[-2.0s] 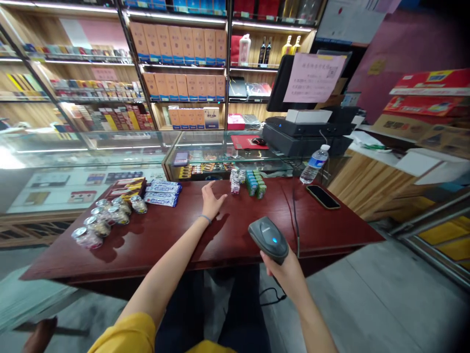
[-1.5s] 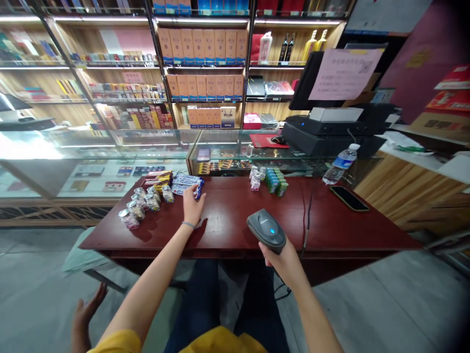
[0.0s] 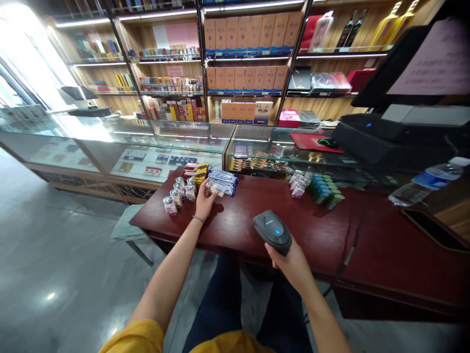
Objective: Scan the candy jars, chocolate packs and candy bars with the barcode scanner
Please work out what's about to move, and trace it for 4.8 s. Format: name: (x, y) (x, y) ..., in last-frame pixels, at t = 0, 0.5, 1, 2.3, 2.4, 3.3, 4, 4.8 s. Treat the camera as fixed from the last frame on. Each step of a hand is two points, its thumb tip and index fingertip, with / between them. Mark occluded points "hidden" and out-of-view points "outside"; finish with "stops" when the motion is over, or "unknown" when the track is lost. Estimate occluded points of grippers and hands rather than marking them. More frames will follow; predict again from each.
gray barcode scanner: (272, 232) (262, 235) (276, 234) (371, 258) (377, 260) (381, 259) (377, 257) (373, 256)
clear jar of yellowish candy: (216, 189) (218, 191) (219, 193) (314, 188) (316, 184) (310, 180) stops
left hand: (217, 191)/(210, 178) (219, 192)/(211, 179) (222, 194)/(211, 180) (317, 195)/(318, 185) (320, 192)/(320, 182) (312, 186)/(315, 179) (309, 184)/(313, 179) (307, 176)/(311, 172)
right hand: (266, 244)/(271, 239) (258, 248)/(259, 238) (271, 249)/(274, 238) (361, 271)/(363, 265) (365, 271)/(367, 265) (373, 264)/(368, 259) (369, 262)/(367, 260) (362, 263)/(362, 260)

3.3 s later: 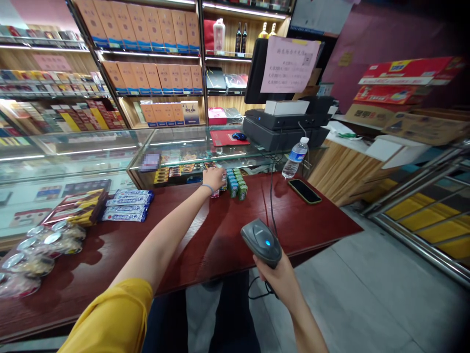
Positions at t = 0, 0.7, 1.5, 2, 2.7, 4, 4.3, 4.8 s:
gray barcode scanner: (261, 242) (259, 242) (253, 245) (205, 265) (188, 275) (186, 277) (205, 267) (256, 257)
clear jar of yellowish candy: (63, 243) (63, 243) (63, 243) (63, 243) hidden (142, 224) (167, 216) (221, 199)
left hand: (224, 183)/(225, 175) (222, 182)/(224, 176) (211, 177)/(214, 172) (120, 235)/(123, 227) (79, 248)/(57, 233) (144, 226)/(142, 207) (176, 217)/(169, 202) (228, 206)/(220, 198)
right hand: (253, 253)/(257, 244) (250, 253)/(256, 246) (242, 259)/(249, 251) (191, 287)/(202, 283) (174, 299)/(188, 293) (177, 298)/(187, 282) (193, 289)/(206, 271) (245, 275)/(250, 266)

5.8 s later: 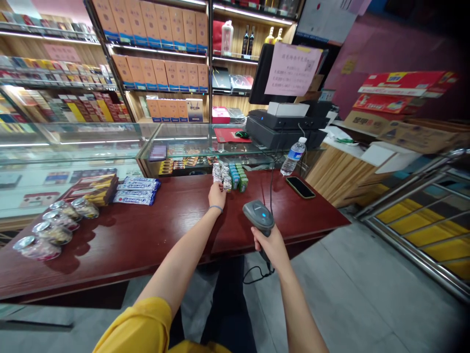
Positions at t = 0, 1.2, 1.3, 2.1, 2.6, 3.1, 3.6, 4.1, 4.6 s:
gray barcode scanner: (258, 216) (230, 200) (225, 198) (207, 196) (205, 199) (212, 200) (200, 217) (196, 221) (231, 210)
clear jar of yellowish candy: (85, 208) (85, 208) (85, 208) (85, 208) (85, 207) (132, 201) (160, 197) (160, 197) (179, 201)
left hand: (226, 191)/(224, 187) (165, 205)/(165, 200) (146, 213)/(147, 207) (101, 215)/(82, 198) (98, 211)/(91, 201) (127, 204)/(118, 194) (156, 200)/(150, 191) (156, 200)/(149, 191) (184, 201)/(179, 192)
right hand: (251, 226)/(256, 225) (223, 213)/(231, 212) (216, 211)/(225, 210) (198, 209)/(209, 208) (196, 211)/(206, 210) (201, 213)/(212, 207) (197, 232)/(201, 219) (193, 240)/(197, 226) (223, 224)/(230, 217)

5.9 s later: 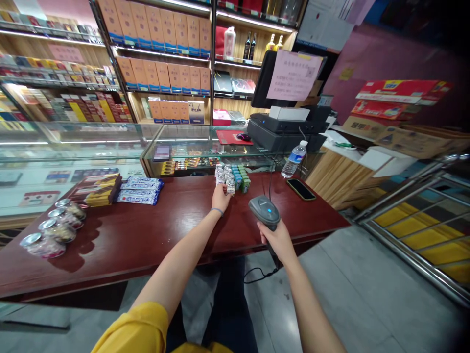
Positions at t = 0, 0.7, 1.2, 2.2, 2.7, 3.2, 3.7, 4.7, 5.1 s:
gray barcode scanner: (264, 211) (261, 211) (235, 211) (198, 217) (205, 217) (222, 216) (230, 223) (247, 219) (257, 219)
clear jar of pink candy: (43, 245) (43, 245) (43, 245) (37, 247) (52, 238) (170, 203) (189, 199) (203, 196) (218, 188)
left hand: (231, 194)/(228, 189) (223, 196)/(218, 189) (164, 204)/(161, 199) (62, 245)/(20, 239) (75, 239)/(38, 235) (168, 208)/(164, 192) (188, 201)/(184, 189) (210, 199)/(203, 191) (225, 194)/(216, 186)
right hand: (257, 221)/(261, 217) (253, 221)/(258, 217) (226, 225)/(233, 221) (189, 235)/(198, 226) (197, 233)/(205, 222) (214, 232)/(222, 225) (225, 238)/(230, 224) (240, 233)/(246, 225) (251, 232)/(257, 225)

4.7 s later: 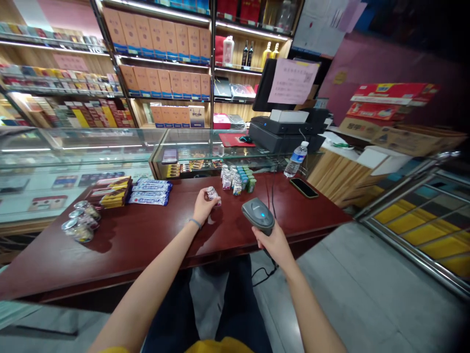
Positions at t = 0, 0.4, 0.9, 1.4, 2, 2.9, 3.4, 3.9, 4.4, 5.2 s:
gray barcode scanner: (258, 215) (267, 214) (269, 215) (272, 218) (273, 218) (271, 222) (271, 224) (264, 226) (243, 227) (200, 230)
clear jar of pink candy: (213, 195) (225, 188) (226, 190) (227, 188) (228, 187) (228, 187) (228, 187) (228, 187) (228, 187) hidden
left hand: (220, 198)/(212, 190) (233, 194)/(224, 186) (231, 197)/(224, 188) (232, 193)/(227, 187) (231, 192)/(226, 185) (219, 200)/(217, 192) (218, 202)/(215, 194) (207, 219)/(205, 210) (172, 235)/(172, 227) (92, 233)/(60, 227)
right hand: (253, 228)/(257, 221) (263, 227)/(267, 220) (265, 226)/(267, 218) (267, 229)/(271, 224) (268, 229)/(271, 223) (265, 236)/(268, 224) (265, 239)/(268, 228) (259, 242)/(263, 232) (237, 245)/(242, 235) (194, 249)/(202, 237)

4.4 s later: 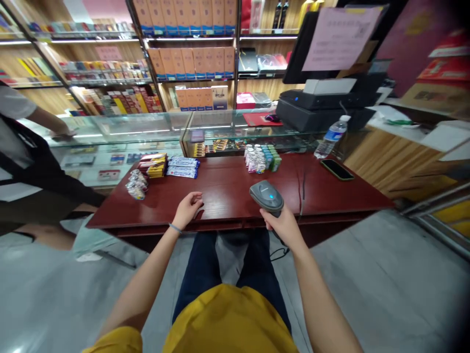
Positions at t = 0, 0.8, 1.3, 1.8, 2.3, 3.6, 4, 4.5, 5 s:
gray barcode scanner: (267, 196) (227, 196) (234, 194) (241, 202) (251, 197) (296, 198) stops
clear jar of yellowish candy: (136, 191) (133, 191) (152, 183) (206, 169) (216, 168) (264, 171) (266, 169) stops
left hand: (203, 201)/(201, 195) (143, 194)/(124, 187) (154, 187)/(147, 182) (206, 172)/(204, 166) (218, 171)/(216, 167) (263, 180)/(259, 174) (264, 176)/(260, 173) (264, 174)/(261, 170) (261, 176)/(257, 172)
right hand: (260, 210)/(265, 203) (222, 209)/(228, 203) (229, 207)/(235, 199) (240, 215)/(241, 204) (249, 209)/(251, 200) (289, 206)/(292, 202) (291, 207)/(294, 202) (291, 206)/(294, 201) (288, 204)/(292, 201)

